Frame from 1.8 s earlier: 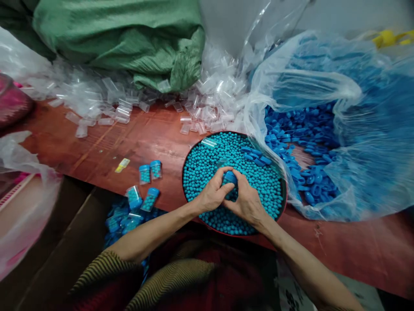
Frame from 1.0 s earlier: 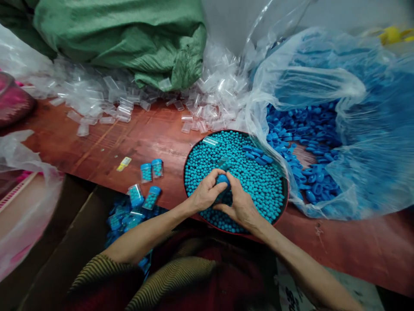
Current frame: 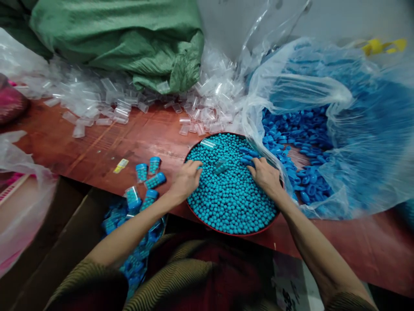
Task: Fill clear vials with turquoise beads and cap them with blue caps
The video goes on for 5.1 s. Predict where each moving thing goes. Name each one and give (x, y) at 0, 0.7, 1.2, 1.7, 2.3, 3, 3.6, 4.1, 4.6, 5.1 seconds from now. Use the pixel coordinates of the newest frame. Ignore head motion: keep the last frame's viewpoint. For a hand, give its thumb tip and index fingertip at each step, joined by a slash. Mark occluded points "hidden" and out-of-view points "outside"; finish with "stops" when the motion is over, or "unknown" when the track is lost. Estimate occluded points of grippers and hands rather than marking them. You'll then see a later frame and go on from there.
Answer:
clear plastic vial: (221, 168) (222, 169) (222, 170) (220, 171) (227, 172) (227, 176) (229, 177) (227, 177) (228, 179) (226, 185)
blue plastic cap: (249, 162) (243, 168) (239, 172) (230, 178) (232, 170) (230, 173) (232, 172) (231, 175) (231, 175) (227, 179)
left hand: (200, 170)/(202, 166) (225, 172)/(222, 168) (225, 171)/(226, 169) (222, 168)/(222, 169) (234, 178)/(234, 169) (232, 179)/(233, 169) (233, 180)/(235, 163) (232, 183)/(232, 165) (232, 183)/(233, 170) (229, 183)/(230, 176)
right hand: (250, 166)/(251, 162) (240, 170)/(246, 166) (241, 174)/(241, 170) (233, 182)/(226, 175) (238, 173)/(233, 166) (238, 182)/(232, 175) (219, 195)/(234, 163) (232, 182)/(229, 171) (226, 192)/(230, 172) (216, 195)/(226, 172)

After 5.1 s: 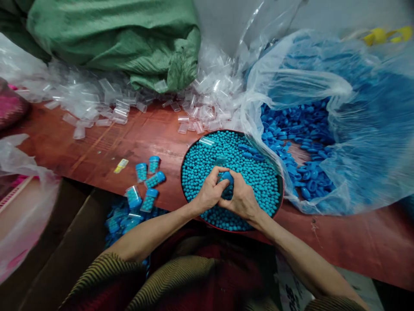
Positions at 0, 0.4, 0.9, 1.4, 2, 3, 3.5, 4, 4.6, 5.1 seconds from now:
clear plastic vial: (226, 182) (163, 160) (166, 157) stops
blue plastic cap: (226, 176) (167, 157) (165, 152) stops
clear plastic vial: (221, 162) (221, 162) (224, 162) (226, 172) (225, 169) (225, 168) (228, 168) (231, 170) (229, 183) (230, 180)
blue plastic cap: hidden hidden hidden hidden hidden (244, 147) (238, 163) (236, 169) (236, 179) (237, 177)
blue plastic cap: hidden hidden hidden hidden hidden (250, 154) (248, 157) (253, 170) (255, 181) (257, 183)
left hand: (228, 181)/(229, 173) (169, 162)/(163, 148) (210, 185)/(211, 174) (224, 181)/(230, 172) (225, 174)/(224, 170) (227, 168)/(229, 165) (233, 172)/(232, 166) (237, 177)/(237, 161) (237, 183)/(241, 172) (236, 181)/(240, 167)
right hand: (215, 193)/(225, 169) (230, 171)/(225, 160) (224, 162)/(223, 168) (224, 170)/(226, 174) (234, 165)/(231, 165) (247, 158)/(245, 153) (239, 161)/(240, 157) (240, 169)/(242, 168) (240, 181)/(242, 179) (242, 180)/(243, 178)

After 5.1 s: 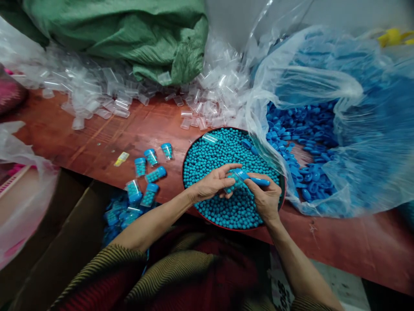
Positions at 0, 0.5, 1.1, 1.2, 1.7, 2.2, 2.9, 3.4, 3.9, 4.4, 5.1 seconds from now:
blue plastic cap: (241, 175) (241, 178) (239, 180) (239, 180) (239, 176) (239, 179) (241, 180) (243, 182) (240, 180) (242, 184) (241, 180)
blue plastic cap: (260, 182) (260, 185) (253, 176) (250, 173) hidden hidden (248, 179) (248, 179) (247, 177) hidden hidden
left hand: (240, 179)/(243, 166) (240, 181)/(244, 168) (241, 186)/(241, 174) (239, 184)/(240, 172) (237, 184)/(238, 166) (237, 186)/(241, 171) (238, 188)/(241, 174) (237, 189)/(240, 174) (239, 188)/(244, 174) (238, 189)/(244, 178) (238, 187)/(242, 171)
right hand: (245, 179)/(246, 177) (247, 182)/(245, 180) (249, 178)/(251, 168) (248, 177)/(248, 171) (240, 180)/(235, 167) (244, 180)/(235, 174) (244, 184)/(239, 178) (246, 182)/(240, 180) (242, 181)/(240, 183) (247, 183)/(238, 177) (245, 179)/(239, 177)

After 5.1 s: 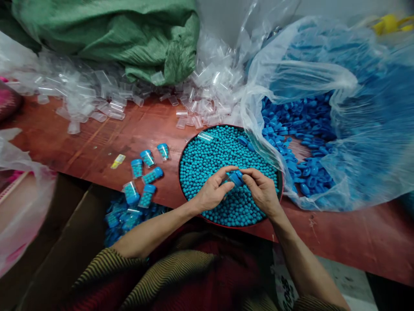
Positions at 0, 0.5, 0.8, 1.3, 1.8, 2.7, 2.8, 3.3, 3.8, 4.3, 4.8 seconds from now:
clear plastic vial: (233, 180) (231, 179) (232, 185) (227, 180) (161, 153) (141, 182) stops
blue plastic cap: (237, 178) (235, 176) (234, 180) (228, 175) (163, 147) (149, 179) stops
clear plastic vial: (205, 136) (205, 136) (205, 136) (205, 136) (205, 136) (211, 163) (215, 169) (233, 169) (231, 168) (228, 167) (226, 173)
left hand: (234, 185)/(238, 168) (235, 182)/(237, 169) (239, 185)/(234, 177) (235, 179)/(233, 169) (165, 159)/(160, 145) (204, 164)/(210, 156) (213, 172)/(216, 169) (226, 175)/(229, 176) (235, 173)/(235, 168) (234, 171)/(229, 175) (231, 175)/(227, 177)
right hand: (241, 177)/(235, 174) (223, 195)/(233, 168) (222, 197)/(232, 172) (219, 199)/(232, 164) (234, 182)/(235, 161) (221, 168)/(214, 164) (223, 172)/(217, 170) (237, 169)/(233, 167) (238, 164)/(235, 161) (231, 172)/(224, 167) (231, 183)/(230, 181)

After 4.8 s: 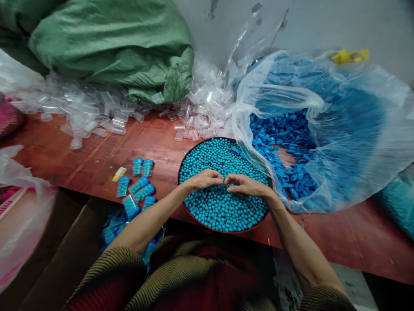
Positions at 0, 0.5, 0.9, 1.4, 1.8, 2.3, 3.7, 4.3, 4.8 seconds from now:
clear plastic vial: (222, 181) (213, 178) (211, 178) (215, 175) (217, 178) (218, 181) (221, 185) (152, 180) (156, 180)
blue plastic cap: hidden (233, 159) (231, 173) (222, 171) (221, 175) (222, 178) (222, 181) (154, 178) (154, 177)
left hand: (226, 183)/(224, 185) (217, 174)/(216, 171) (216, 176)/(215, 173) (220, 176)/(219, 171) (221, 181)/(222, 169) (222, 183)/(224, 173) (230, 184)/(228, 181) (153, 177)/(149, 166) (189, 164)/(186, 153)
right hand: (227, 190)/(226, 189) (233, 161)/(226, 159) (243, 168)/(231, 163) (228, 176)/(222, 168) (226, 177)/(220, 174) (227, 184)/(220, 181) (213, 199)/(220, 168) (215, 211)/(207, 205) (239, 184)/(241, 169)

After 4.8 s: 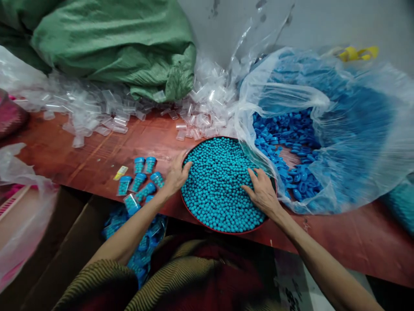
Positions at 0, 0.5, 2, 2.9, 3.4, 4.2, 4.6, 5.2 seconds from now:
bunch of empty clear vials: (204, 122) (204, 122) (208, 120) (216, 142) (218, 146) (223, 149) stops
clear plastic vial: hidden hidden hidden hidden (216, 161) (215, 174) (216, 193) (213, 180)
left hand: (191, 163)/(188, 152) (185, 161)/(187, 156) (205, 108)/(209, 110) (217, 140)/(216, 134) (211, 144)/(210, 140) (217, 172)/(212, 170) (212, 196)/(217, 192) (210, 189)/(215, 184)
right hand: (241, 184)/(244, 169) (240, 189)/(246, 173) (213, 111)/(213, 107) (223, 138)/(215, 128) (219, 159)/(220, 157) (226, 177)/(222, 169) (220, 195)/(217, 196) (218, 184)/(209, 177)

